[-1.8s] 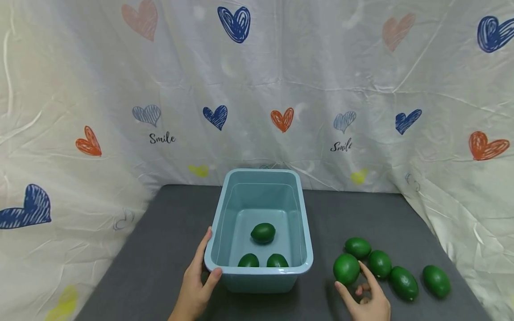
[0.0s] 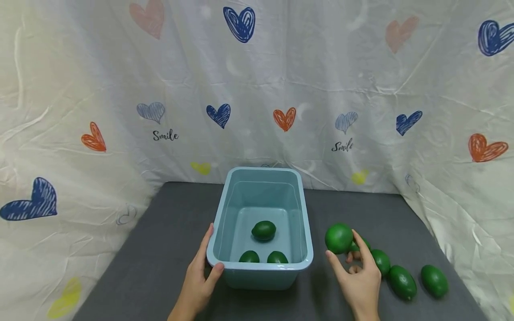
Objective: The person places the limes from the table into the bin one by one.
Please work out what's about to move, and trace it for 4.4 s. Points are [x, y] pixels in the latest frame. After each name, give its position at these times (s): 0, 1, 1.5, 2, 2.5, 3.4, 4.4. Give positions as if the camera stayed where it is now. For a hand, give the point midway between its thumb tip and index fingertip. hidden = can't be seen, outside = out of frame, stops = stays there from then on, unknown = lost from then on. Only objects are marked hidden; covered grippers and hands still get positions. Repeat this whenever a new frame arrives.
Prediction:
green lime: [339, 238] [327, 227] [312, 225] [295, 224] [290, 227] [271, 223] [271, 223]
right hand: [322, 236] [308, 226] [294, 225] [281, 224] [278, 224] [299, 223] [332, 248]

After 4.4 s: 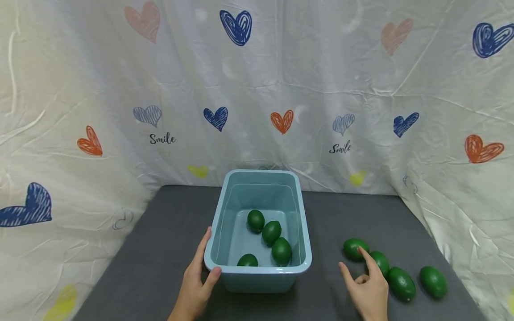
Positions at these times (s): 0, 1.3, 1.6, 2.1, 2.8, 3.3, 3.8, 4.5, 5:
green lime: [401, 284] [401, 284] [402, 285] [404, 285] [404, 283] [401, 276] [393, 267] [368, 258] [349, 253]
right hand: [331, 251] [387, 277] [386, 279] [389, 281] [390, 277] [388, 275] [376, 266] [351, 254] [331, 249]

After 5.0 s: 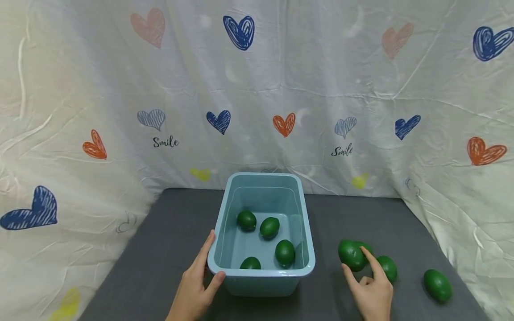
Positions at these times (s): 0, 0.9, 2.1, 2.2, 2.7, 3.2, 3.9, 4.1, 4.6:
green lime: [352, 255] [332, 246] [308, 234] [306, 234] [302, 236] [278, 263] stops
right hand: [334, 251] [314, 243] [291, 233] [289, 233] [285, 236] [288, 236] [316, 237] [320, 240] [340, 249]

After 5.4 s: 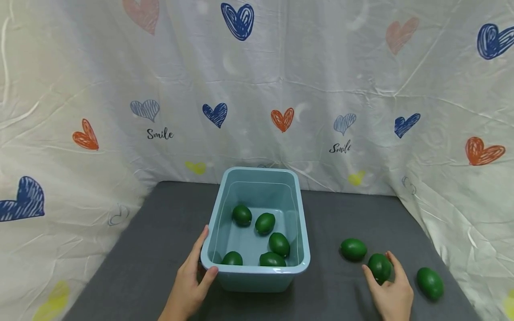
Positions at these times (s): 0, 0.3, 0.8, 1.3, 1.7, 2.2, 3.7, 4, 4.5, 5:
green lime: [379, 267] [379, 267] [379, 267] [380, 267] [379, 266] [378, 267] [377, 256] [375, 254] [373, 251] [365, 246]
right hand: [356, 254] [362, 257] [364, 262] [361, 265] [362, 266] [362, 266] [361, 257] [359, 255] [356, 250] [349, 247]

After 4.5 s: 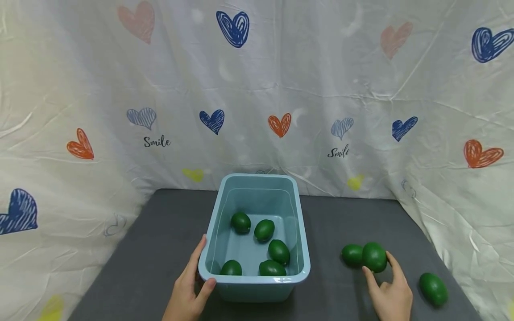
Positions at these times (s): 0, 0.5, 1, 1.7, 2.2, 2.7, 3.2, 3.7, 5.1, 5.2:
green lime: [374, 257] [366, 252] [359, 247] [346, 240] [333, 232] [313, 228] [298, 229] [253, 272] stops
right hand: [357, 256] [350, 252] [342, 247] [328, 239] [316, 232] [297, 229] [282, 230] [284, 229] [313, 228] [314, 229]

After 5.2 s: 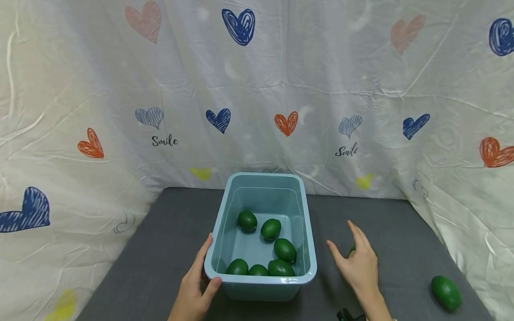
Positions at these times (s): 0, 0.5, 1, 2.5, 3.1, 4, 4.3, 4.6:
green lime: [360, 256] [360, 256] [360, 256] [363, 253] [359, 247] [347, 242] [343, 240] [338, 238]
right hand: [320, 229] [325, 233] [331, 238] [345, 249] [339, 243] [328, 238] [323, 237] [318, 235]

